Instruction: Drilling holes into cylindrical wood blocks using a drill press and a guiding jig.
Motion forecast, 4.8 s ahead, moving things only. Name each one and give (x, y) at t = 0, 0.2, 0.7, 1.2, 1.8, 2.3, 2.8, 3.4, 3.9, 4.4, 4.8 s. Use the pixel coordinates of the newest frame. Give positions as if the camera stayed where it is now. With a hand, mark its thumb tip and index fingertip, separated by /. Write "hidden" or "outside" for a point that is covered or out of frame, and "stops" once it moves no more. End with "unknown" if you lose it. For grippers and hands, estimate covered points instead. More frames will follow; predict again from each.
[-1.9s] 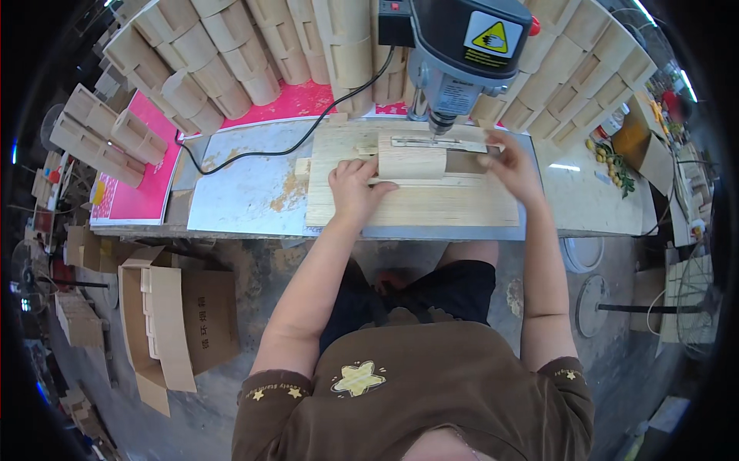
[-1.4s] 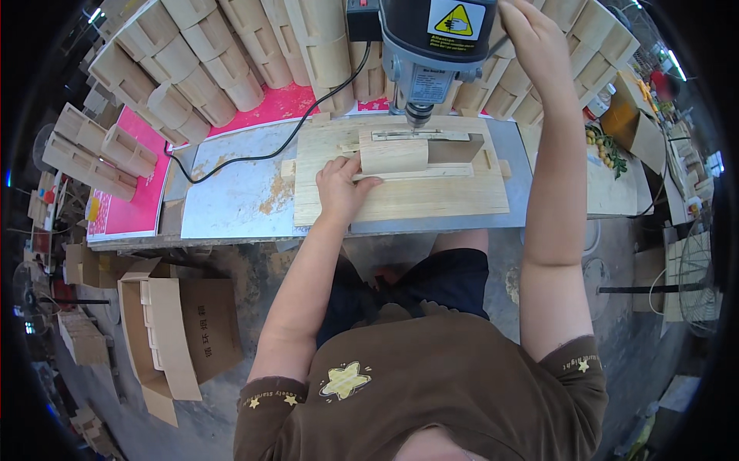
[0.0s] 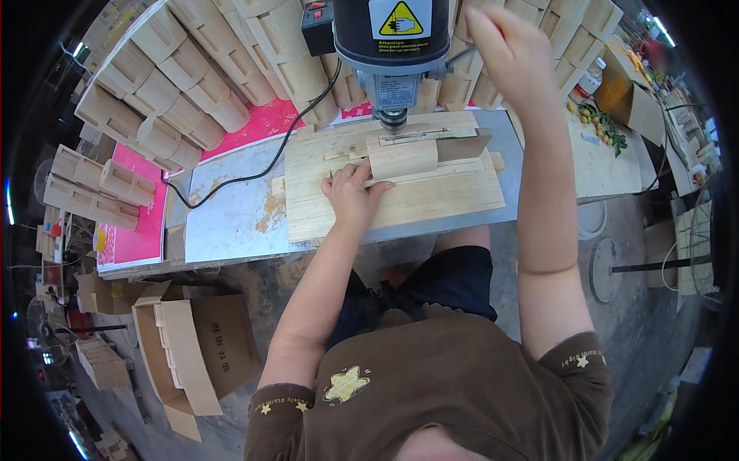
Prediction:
slotted wooden cylinder: (403, 157) (403, 157) (402, 156) (405, 153) (296, 220) (329, 227) (347, 227) (404, 187) (383, 156) stops
wooden guiding jig with metal bracket: (443, 153) (443, 154) (442, 153) (447, 151) (421, 209) (411, 219) (413, 219) (447, 188) (423, 156) stops
drill press feed lever with red knob: (462, 54) (459, 85) (457, 95) (461, 5) (461, 5) (461, 5) (461, 5) (461, 5) (461, 5) (459, 25) (454, 87)
left hand: (389, 186)/(372, 162) (389, 186)/(373, 163) (386, 184)/(373, 165) (393, 182)/(377, 159) (281, 227)/(275, 229) (303, 217)/(305, 236) (320, 216)/(321, 237) (387, 226)/(370, 191) (371, 193)/(350, 161) stops
right hand: (474, 19)/(483, 35) (472, 111)/(467, 111) (461, 127)/(458, 119) (461, 31)/(452, 21) (465, 197)/(463, 184) (452, 200)/(448, 187) (450, 204)/(448, 186) (464, 184)/(460, 158) (440, 142)/(443, 107) outside (464, 122)/(461, 101)

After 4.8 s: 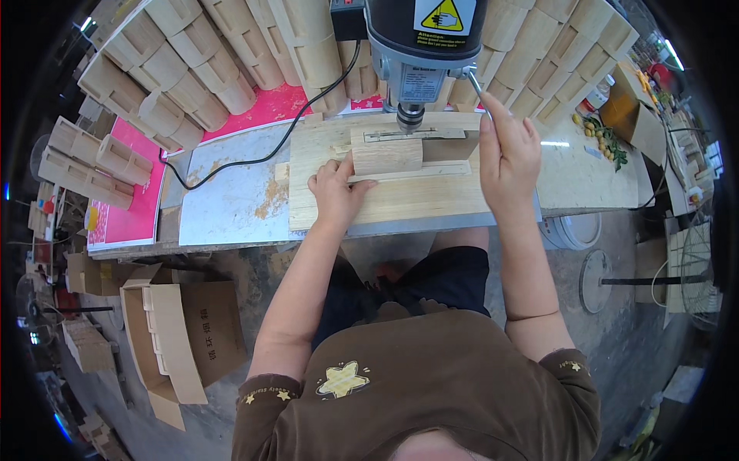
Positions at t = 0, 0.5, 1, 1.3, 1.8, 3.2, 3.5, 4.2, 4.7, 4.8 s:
slotted wooden cylinder: (387, 153) (388, 154) (411, 150) (413, 152) (413, 151) (319, 229) (342, 222) (409, 177) (392, 151) (391, 150)
wooden guiding jig with metal bracket: (430, 154) (430, 154) (452, 152) (452, 154) (453, 153) (404, 217) (414, 215) (451, 180) (432, 154) (432, 154)
drill press feed lever with red knob: (477, 88) (481, 87) (488, 49) (480, 90) (478, 94) hidden hidden (505, 5) stops
left hand: (371, 185)/(356, 151) (371, 186)/(357, 152) (394, 181)/(379, 152) (393, 183)/(381, 153) (393, 182)/(380, 151) (297, 216)/(294, 233) (317, 208)/(318, 229) (395, 216)/(371, 178) (375, 183)/(358, 152) (374, 182)/(359, 151)
right hand: (481, 123)/(479, 102) (487, 110)/(486, 102) (499, 7)/(501, 21) (486, 120)/(481, 114) (476, 129)/(476, 124) (447, 202)/(444, 182) (452, 201)/(451, 183) (462, 175)/(466, 144) (442, 141)/(455, 100) (464, 116)/(481, 81)

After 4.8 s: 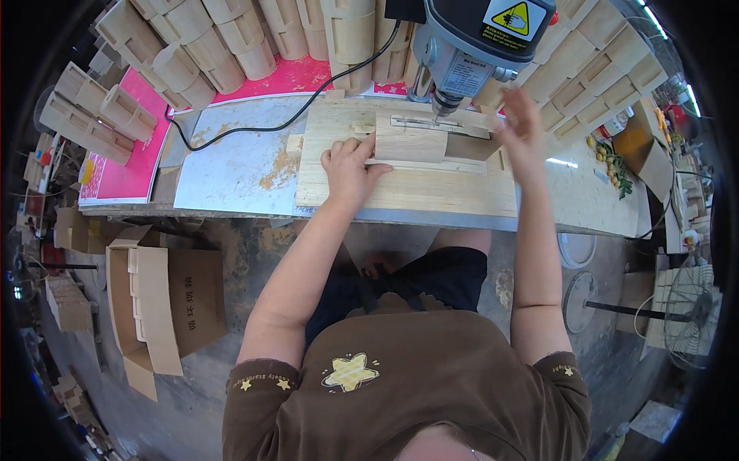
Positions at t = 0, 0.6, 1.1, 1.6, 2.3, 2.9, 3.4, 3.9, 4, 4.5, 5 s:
slotted wooden cylinder: (410, 138) (410, 140) (411, 139) (440, 142) (436, 142) (438, 142) (351, 154) (195, 173) (197, 169) (133, 134) (95, 88)
wooden guiding jig with metal bracket: (450, 150) (452, 151) (452, 152) (478, 154) (475, 152) (477, 154) (422, 190) (424, 195) (428, 191) (438, 201) (439, 216)
drill press feed lever with red knob: (551, 22) (528, 81) (508, 98) (549, 32) (508, 102) (546, 31) hidden hidden hidden hidden hidden
left hand: (387, 168)/(377, 135) (387, 170)/(379, 135) (387, 170)/(379, 134) (407, 167)/(402, 139) (409, 167)/(401, 141) (417, 172)/(404, 141) (323, 177)/(315, 147) (198, 184)/(181, 167) (207, 183)/(175, 166) (151, 140)/(129, 138) (104, 86)/(89, 99)
right hand: (491, 118)/(513, 87) (554, 69)/(552, 79) (499, 132)/(504, 108) outside/(535, 3) (499, 136)/(495, 124) (540, 8)/(525, 12) (470, 188)/(469, 169) (473, 192)/(475, 178) (476, 191)/(481, 176) (486, 207)/(492, 191) (486, 216)/(494, 204)

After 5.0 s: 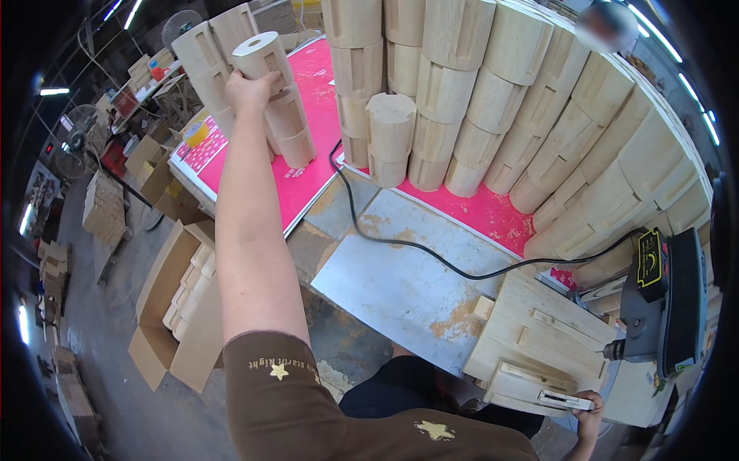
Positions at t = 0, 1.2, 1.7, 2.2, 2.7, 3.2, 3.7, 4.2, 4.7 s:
slotted wooden cylinder: (391, 126) (388, 122) (423, 221) (510, 381) (518, 375) (544, 371) (562, 334) stops
wooden guiding jig with metal bracket: (538, 394) (536, 385) (534, 383) (551, 378) (552, 382) (559, 383) (581, 354) stops
drill press feed lever with red knob: hidden hidden hidden hidden hidden (694, 329) (694, 329) (694, 329) (651, 362)
left hand: (278, 73)/(249, 72) (410, 138)/(367, 122) (417, 232)/(393, 207) (521, 378)/(521, 354) (535, 366)/(534, 350) (529, 353)/(524, 340) (537, 359)/(546, 325) (528, 350)/(541, 324) (528, 351)/(540, 326)
right hand: (571, 409)/(579, 399) (567, 407)/(578, 396) (565, 405)/(577, 393) (582, 382)/(592, 369) (580, 386)/(589, 373) (572, 386)/(591, 376) (589, 354)/(608, 343) (709, 290)/(706, 274) (643, 375)/(644, 364)

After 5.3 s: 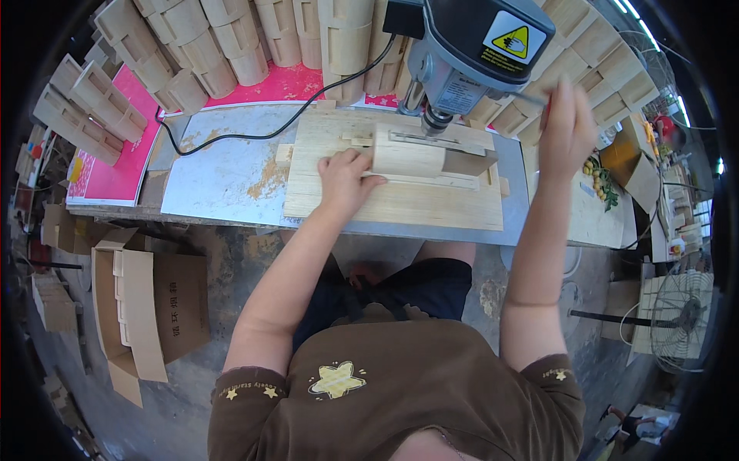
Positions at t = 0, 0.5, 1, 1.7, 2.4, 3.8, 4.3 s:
slotted wooden cylinder: (409, 154) (426, 156) (427, 154) (419, 154) (343, 200) (400, 152) (399, 152)
wooden guiding jig with metal bracket: (448, 166) (464, 168) (464, 166) (458, 166) (420, 214) (441, 164) (440, 164)
drill press feed lever with red knob: (529, 99) (525, 97) (502, 120) (524, 39) hidden (541, 46) (509, 110)
left hand: (383, 182)/(378, 150) (399, 181)/(394, 150) (398, 180)/(395, 151) (395, 177)/(392, 154) (327, 179)/(314, 202) (376, 184)/(371, 147) (374, 184)/(369, 147)
right hand: (553, 84)/(539, 88) (551, 86)/(539, 95) (499, 150)/(496, 141) (477, 155)/(478, 137) (461, 209)/(462, 191) (557, 32)/(554, 24) (517, 139)/(513, 129)

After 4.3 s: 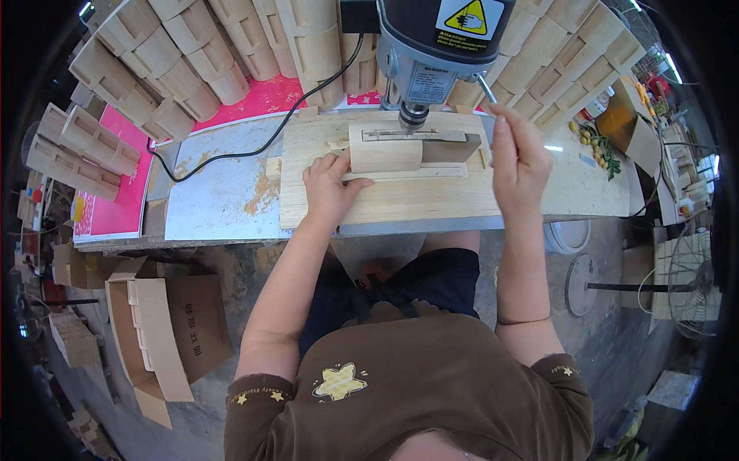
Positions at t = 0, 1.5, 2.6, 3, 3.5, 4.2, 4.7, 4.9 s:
slotted wooden cylinder: (386, 150) (412, 150) (365, 182) (317, 227) (385, 214) (407, 147) (390, 150) (389, 150)
wooden guiding jig with metal bracket: (430, 156) (453, 156) (427, 190) (399, 225) (431, 220) (448, 154) (432, 157) (431, 156)
drill press feed lever with red knob: (488, 91) (479, 104) (514, 13) (514, 13) (514, 13) (514, 13) (522, 19) (512, 41)
left hand: (366, 185)/(355, 149) (391, 183)/(378, 148) (342, 209)/(334, 189) (288, 208)/(287, 231) (359, 220)/(350, 219) (386, 180)/(370, 144) (365, 184)/(357, 150) (365, 184)/(357, 149)
right hand: (498, 120)/(493, 111) (470, 140)/(468, 129) (465, 183)/(466, 165) (445, 213)/(445, 195) (448, 214)/(450, 194) (455, 150)/(463, 110) outside outside/(508, 3)

